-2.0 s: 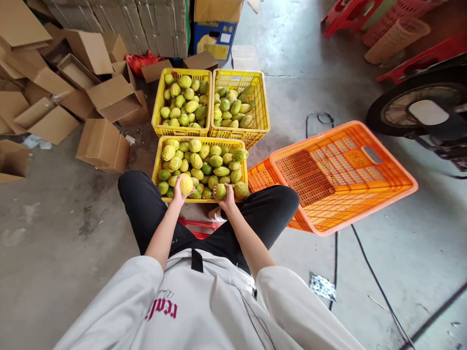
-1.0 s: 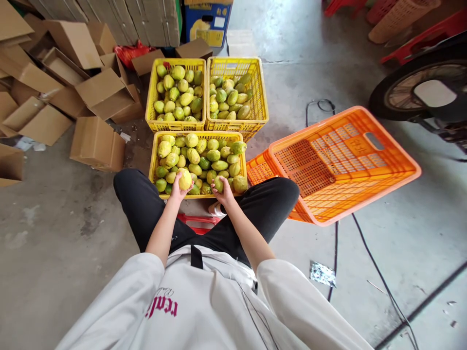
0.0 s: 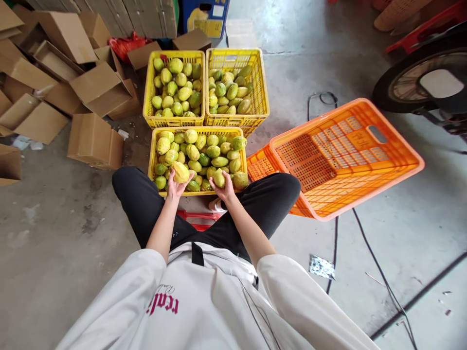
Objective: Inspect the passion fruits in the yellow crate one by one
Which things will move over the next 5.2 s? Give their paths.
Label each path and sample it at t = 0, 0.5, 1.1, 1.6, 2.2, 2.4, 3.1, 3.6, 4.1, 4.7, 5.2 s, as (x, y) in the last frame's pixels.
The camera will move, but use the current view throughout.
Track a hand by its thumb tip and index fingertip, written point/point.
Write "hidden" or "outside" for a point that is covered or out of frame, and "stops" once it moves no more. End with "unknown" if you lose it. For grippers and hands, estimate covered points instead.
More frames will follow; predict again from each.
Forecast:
large yellow passion fruit: (180, 172) (178, 177) (179, 178) (178, 175) (182, 176) (184, 179) (183, 177) (184, 180) (182, 182) (190, 179) (187, 180)
left hand: (173, 167)/(177, 164) (166, 169)/(179, 166) (170, 172)/(181, 167) (168, 168)/(180, 163) (175, 168)/(187, 166) (178, 170)/(188, 170) (173, 168)/(182, 168) (176, 169)/(184, 170) (177, 171)/(182, 172) (182, 172)/(187, 171) (183, 169)/(190, 170)

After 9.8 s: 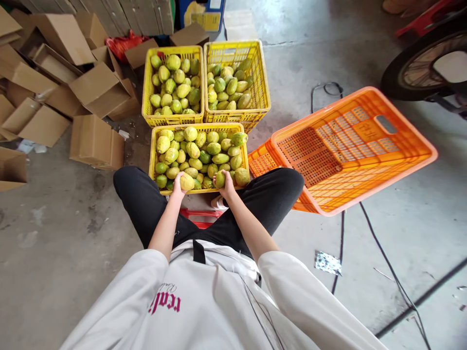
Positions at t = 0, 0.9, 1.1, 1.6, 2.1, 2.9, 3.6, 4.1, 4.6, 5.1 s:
left hand: (183, 171)/(184, 173) (180, 169)/(188, 170) (172, 171)/(182, 170) (171, 171)/(182, 170) unknown

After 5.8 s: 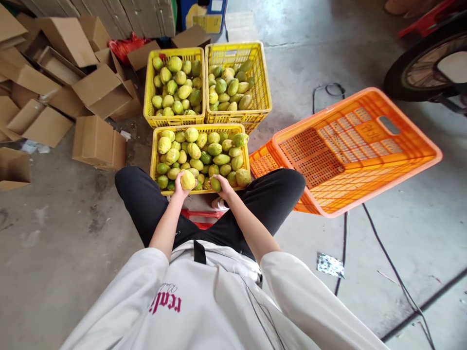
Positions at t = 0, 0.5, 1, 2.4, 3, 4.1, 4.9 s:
small yellow-green passion fruit: (215, 184) (217, 182) (214, 182) (216, 183) (213, 180) (215, 174) (214, 181)
right hand: (211, 174)/(215, 176) (218, 172)/(217, 175) (211, 173)/(212, 174) (213, 175)/(215, 176) (216, 172)/(215, 172) (221, 169)/(217, 166) (214, 171)/(214, 171)

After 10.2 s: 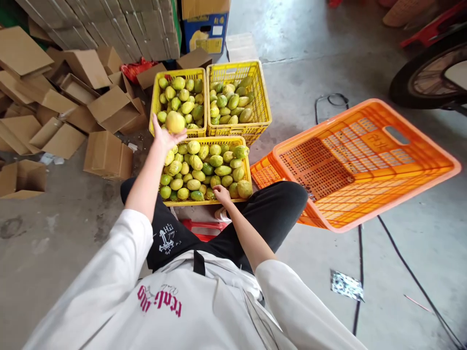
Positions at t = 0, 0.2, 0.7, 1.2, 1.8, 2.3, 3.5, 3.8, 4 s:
large yellow passion fruit: (175, 122) (179, 92) hidden hidden hidden hidden hidden hidden hidden
left hand: (158, 121)/(176, 122) (157, 115)/(169, 115) (202, 200)/(195, 201) (203, 200)/(195, 195) (204, 195)/(200, 192) (198, 187)/(200, 184) (193, 186)/(194, 186) (194, 186)/(197, 188) (184, 186)/(195, 185)
right hand: (215, 192)/(212, 191) (215, 192)/(211, 191) (219, 191)/(220, 188) (214, 200)/(219, 190) (215, 199)/(219, 191) (222, 178)/(221, 179) (217, 183)/(215, 185) (218, 181)/(215, 187) (225, 181)/(218, 185)

